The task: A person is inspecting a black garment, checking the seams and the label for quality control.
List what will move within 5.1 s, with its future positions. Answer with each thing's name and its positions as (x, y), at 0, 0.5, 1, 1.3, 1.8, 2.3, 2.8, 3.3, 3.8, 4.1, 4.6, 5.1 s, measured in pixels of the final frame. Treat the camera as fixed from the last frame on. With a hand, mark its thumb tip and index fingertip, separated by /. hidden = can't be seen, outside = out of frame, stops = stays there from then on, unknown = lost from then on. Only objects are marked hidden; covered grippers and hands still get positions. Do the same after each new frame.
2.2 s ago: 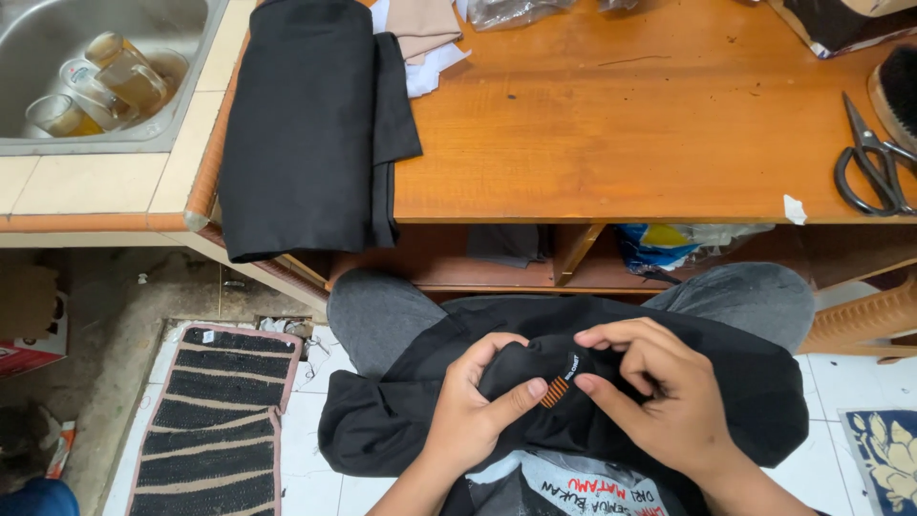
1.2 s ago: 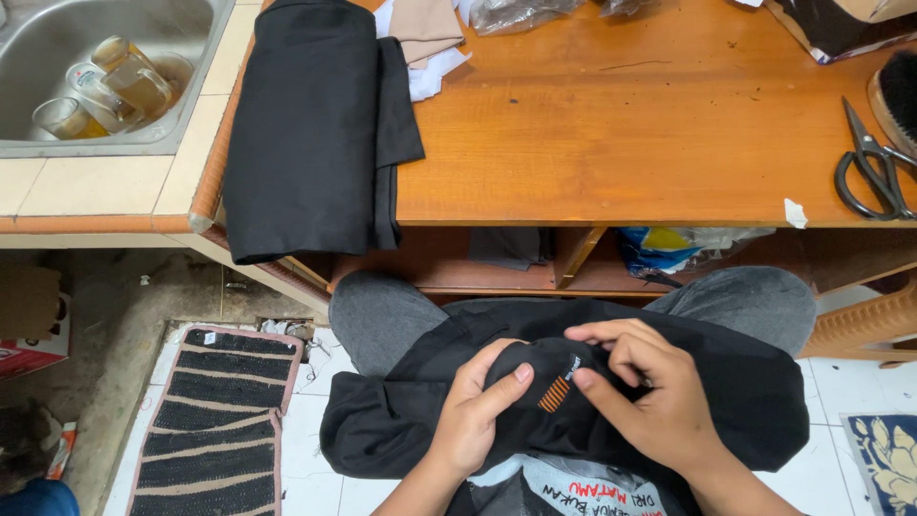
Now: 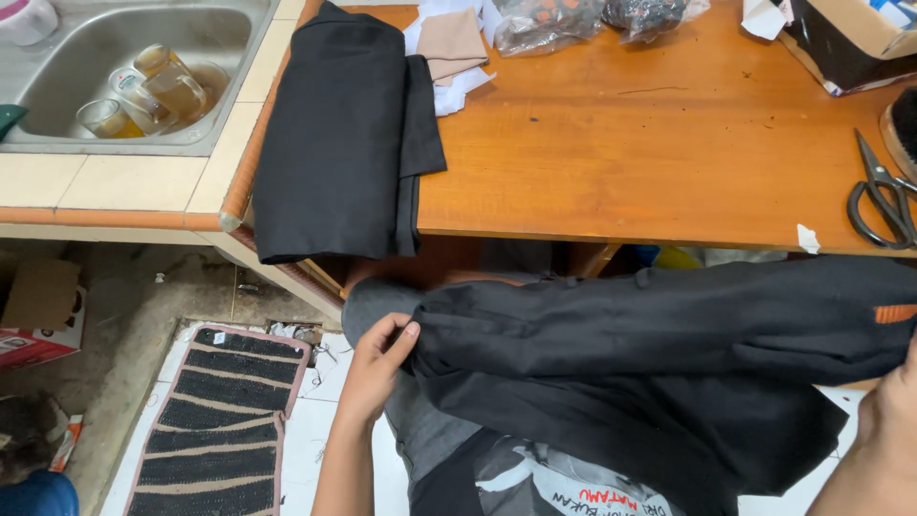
black garment with orange label: (645, 358) (647, 357) (661, 358) (662, 364) (662, 373) (654, 388) (641, 365) (618, 413) (593, 405) (631, 412) (626, 396) (613, 401)
small thread snips: hidden hidden hidden hidden hidden hidden hidden hidden hidden hidden (780, 244) (715, 175)
left hand: (413, 325)/(418, 337) (421, 343)/(398, 342) (445, 340)/(431, 346) (448, 345)/(432, 353) (473, 367)/(459, 354) (494, 422)/(505, 397) (423, 335)/(444, 320) (563, 419)/(517, 417) (545, 380)/(502, 397) (579, 377)/(519, 362) (532, 374)/(523, 319) (501, 366)/(536, 371)

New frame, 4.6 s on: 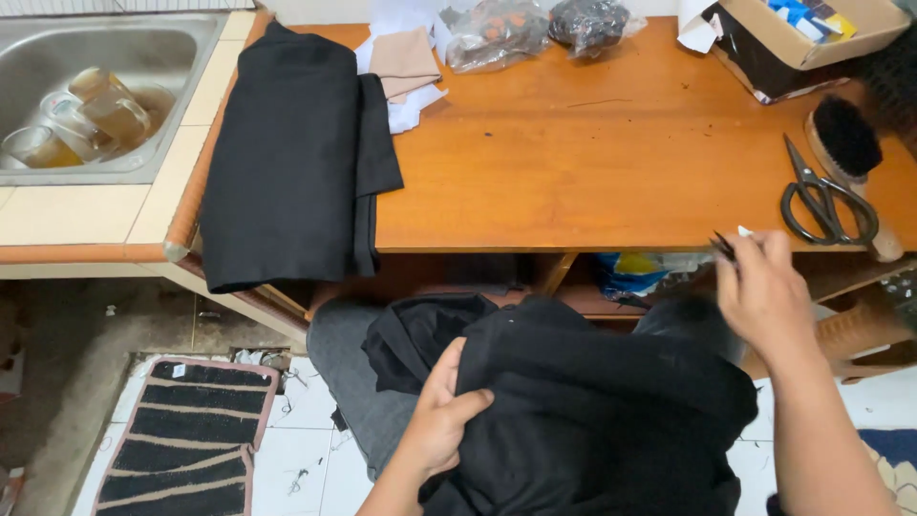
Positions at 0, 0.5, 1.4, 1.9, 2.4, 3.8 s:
black garment with orange label: (587, 409) (576, 414) (562, 416) (432, 429) (550, 377) (536, 373)
small thread snips: (725, 248) (662, 184) (707, 200) stops
left hand: (494, 392)/(484, 337) (464, 386)/(501, 388) (368, 393)/(477, 384) unknown
right hand: (717, 261)/(726, 243) (663, 194)/(673, 160) (535, 450)/(512, 390) (716, 412)/(707, 411) unknown

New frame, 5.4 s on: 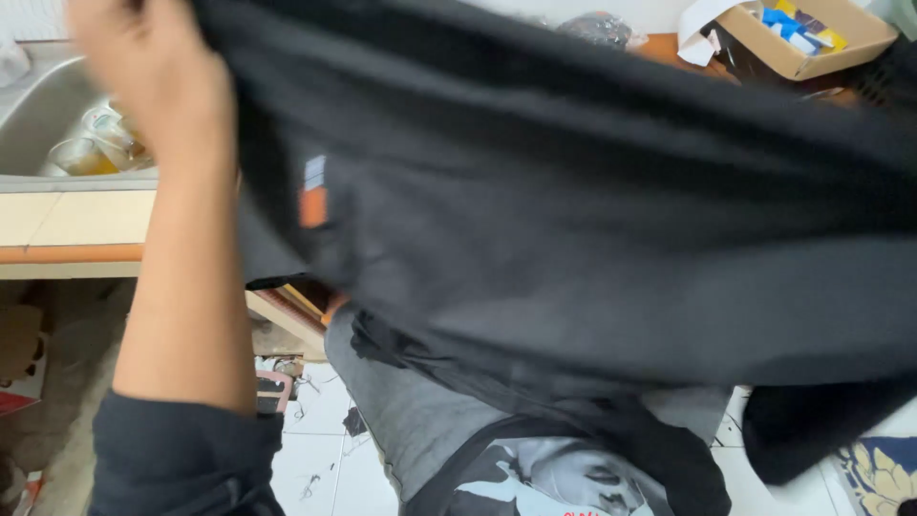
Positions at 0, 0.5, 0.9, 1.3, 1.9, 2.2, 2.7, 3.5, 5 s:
black garment with orange label: (559, 215) (623, 219) (638, 246) (578, 241) (633, 306) (621, 299) (619, 296) (616, 315) (620, 335)
left hand: outside outside/(375, 5) outside/(422, 53) (589, 61)/(551, 40) (568, 296)/(573, 265) (559, 302)/(564, 279) (552, 302)/(557, 281) (547, 313)/(551, 288) (518, 215)/(525, 208)

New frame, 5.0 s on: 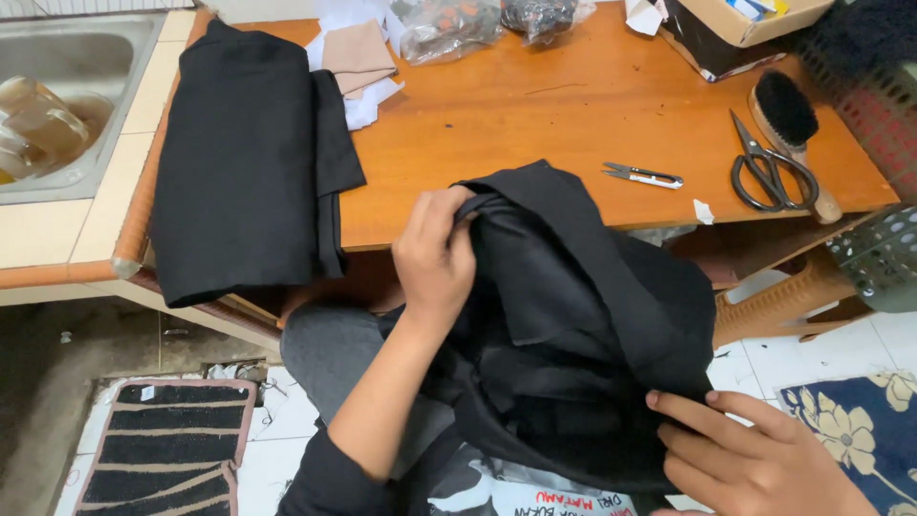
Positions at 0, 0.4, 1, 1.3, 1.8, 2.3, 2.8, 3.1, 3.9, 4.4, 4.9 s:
black garment with orange label: (580, 330) (577, 353) (572, 357) (565, 373) (563, 381) (554, 376) stops
left hand: (464, 210)/(471, 202) (595, 425)/(586, 354) (580, 392)/(596, 383) (488, 515)/(511, 475) (506, 464)/(521, 467) (513, 506)/(515, 489) (484, 469)/(519, 436) (568, 445)/(564, 432) (518, 400)/(532, 399) (520, 422)/(547, 423) (527, 442)/(530, 438)
right hand: (649, 493)/(683, 470) (626, 499)/(667, 483) (624, 451)/(630, 339) (592, 456)/(569, 443) outside/(621, 506) (611, 431)/(597, 401) (596, 430)/(582, 413) (586, 473)/(580, 436) (587, 416)/(581, 388) (565, 425)/(558, 400) (589, 437)/(595, 426)

